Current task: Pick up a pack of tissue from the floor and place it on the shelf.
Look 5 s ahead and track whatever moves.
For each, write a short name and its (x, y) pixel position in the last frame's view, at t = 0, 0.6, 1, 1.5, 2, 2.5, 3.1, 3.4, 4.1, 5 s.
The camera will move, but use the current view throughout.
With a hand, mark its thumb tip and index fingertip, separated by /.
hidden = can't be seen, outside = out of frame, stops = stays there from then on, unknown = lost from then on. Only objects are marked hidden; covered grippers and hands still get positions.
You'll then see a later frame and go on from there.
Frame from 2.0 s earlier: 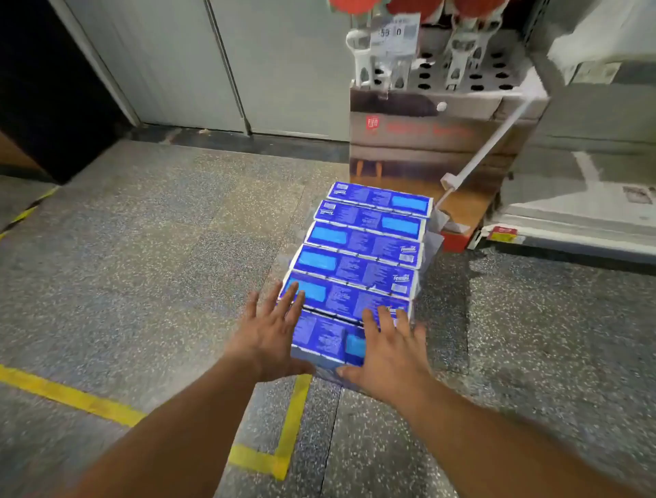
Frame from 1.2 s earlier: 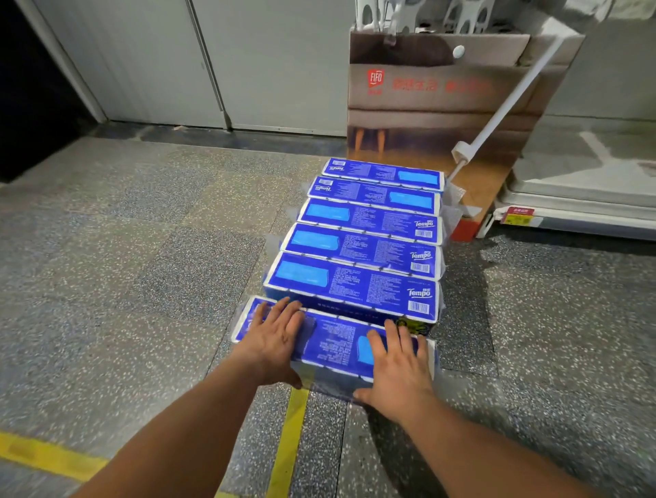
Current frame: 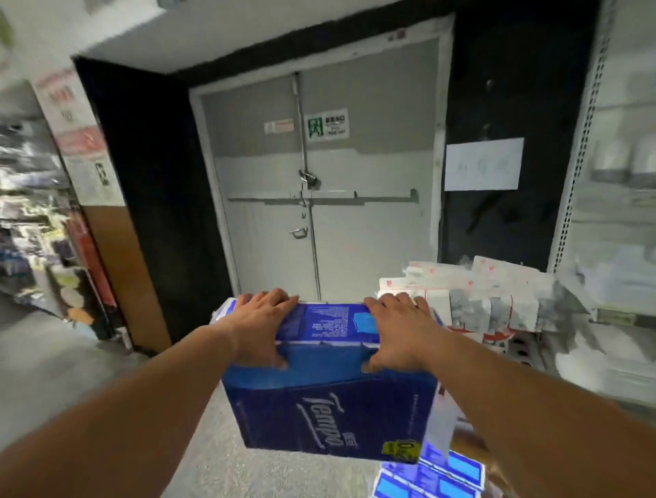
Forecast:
blue Tempo tissue pack: (330, 380) (237, 318) (118, 279) (42, 267) outside outside outside outside outside outside
left hand: (293, 358)/(302, 291) (195, 307)/(195, 237) (73, 273)/(76, 217) outside outside outside outside outside outside outside
right hand: (359, 363)/(363, 297) (263, 287)/(258, 235) (139, 257)/(142, 221) (55, 244)/(48, 222) outside outside outside outside outside outside

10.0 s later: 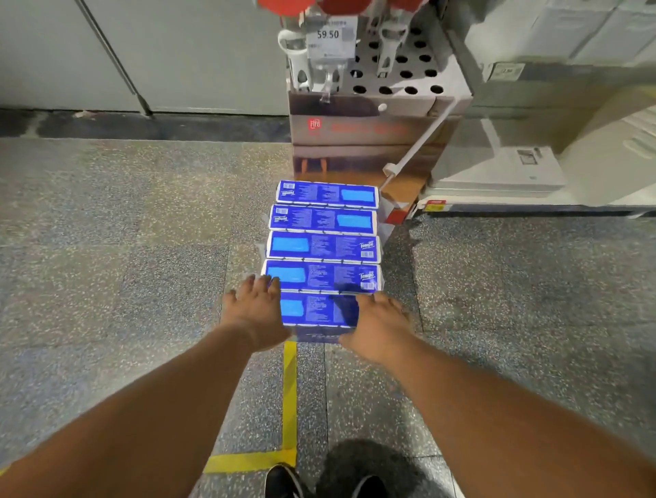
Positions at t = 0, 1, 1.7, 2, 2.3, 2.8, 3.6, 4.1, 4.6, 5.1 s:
blue Tempo tissue pack: (320, 315) (319, 321) (254, 275) (104, 254) outside outside hidden hidden hidden hidden
left hand: (297, 323)/(276, 273) (295, 339)/(295, 298) (169, 308)/(155, 197) outside unknown
right hand: (339, 336)/(358, 296) (336, 346)/(339, 304) (277, 285)/(263, 179) (32, 237)/outside outside unknown

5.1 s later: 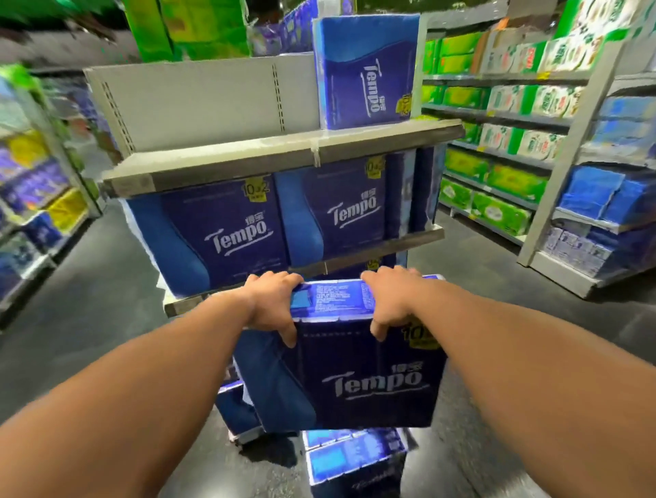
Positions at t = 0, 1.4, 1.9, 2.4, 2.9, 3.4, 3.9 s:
blue Tempo tissue pack: (340, 354) (285, 56) (277, 65) (275, 72) (277, 72) (295, 64) (303, 56)
left hand: (298, 344)/(304, 286) (257, 73)/(241, 17) (250, 58)/(236, 5) (257, 70)/(232, 21) (257, 70)/(231, 24) (243, 65)/(221, 19) (199, 96)/(156, 55)
right hand: (373, 339)/(365, 283) (307, 71)/(298, 8) (295, 55)/(287, 13) (289, 64)/(278, 15) (288, 65)/(275, 18) (271, 52)/(259, 26) (241, 73)/(225, 56)

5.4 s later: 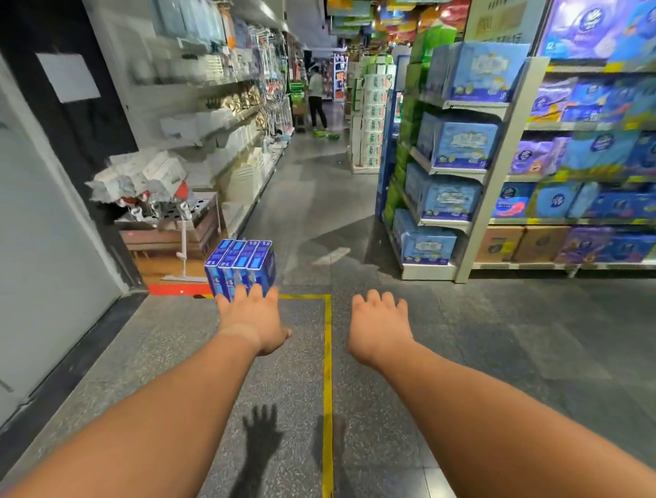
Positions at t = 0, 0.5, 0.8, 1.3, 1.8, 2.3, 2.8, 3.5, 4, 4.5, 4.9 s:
left hand: (297, 326)/(274, 287) (318, 246)/(299, 224) (329, 219)/(314, 206) (338, 192)/(322, 187) (319, 182)/(304, 179) (303, 180)/(288, 179) (282, 197)/(268, 201) (267, 253)/(252, 254) (270, 262)/(251, 258) (267, 264)/(253, 258) (266, 251)/(252, 246)
right hand: (356, 328)/(359, 307) (360, 235)/(361, 226) (368, 207)/(366, 202) (364, 174)/(360, 173) (341, 165)/(335, 163) (310, 165)/(302, 163) (288, 187)/(280, 184) (274, 245)/(263, 240) (271, 252)/(259, 245) (271, 250)/(259, 245) (271, 236)/(258, 232)

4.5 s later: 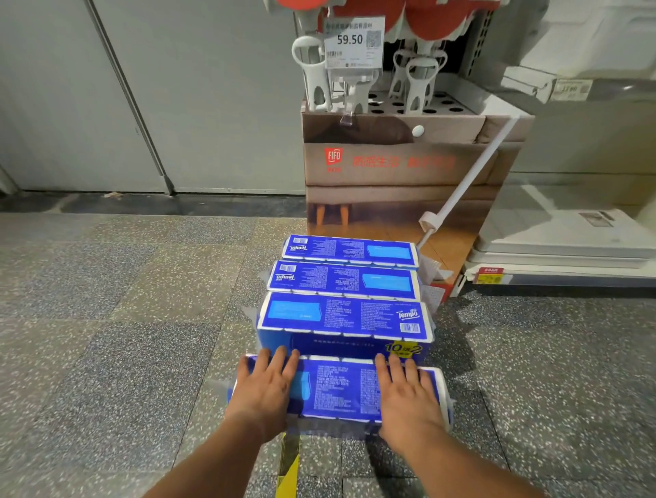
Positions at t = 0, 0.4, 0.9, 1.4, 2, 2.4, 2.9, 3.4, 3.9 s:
blue Tempo tissue pack: (336, 395) (340, 380) outside hidden hidden hidden hidden hidden hidden
left hand: (293, 409)/(294, 341) (280, 387)/(286, 314) unknown
right hand: (389, 407)/(383, 346) (407, 391)/(390, 314) unknown

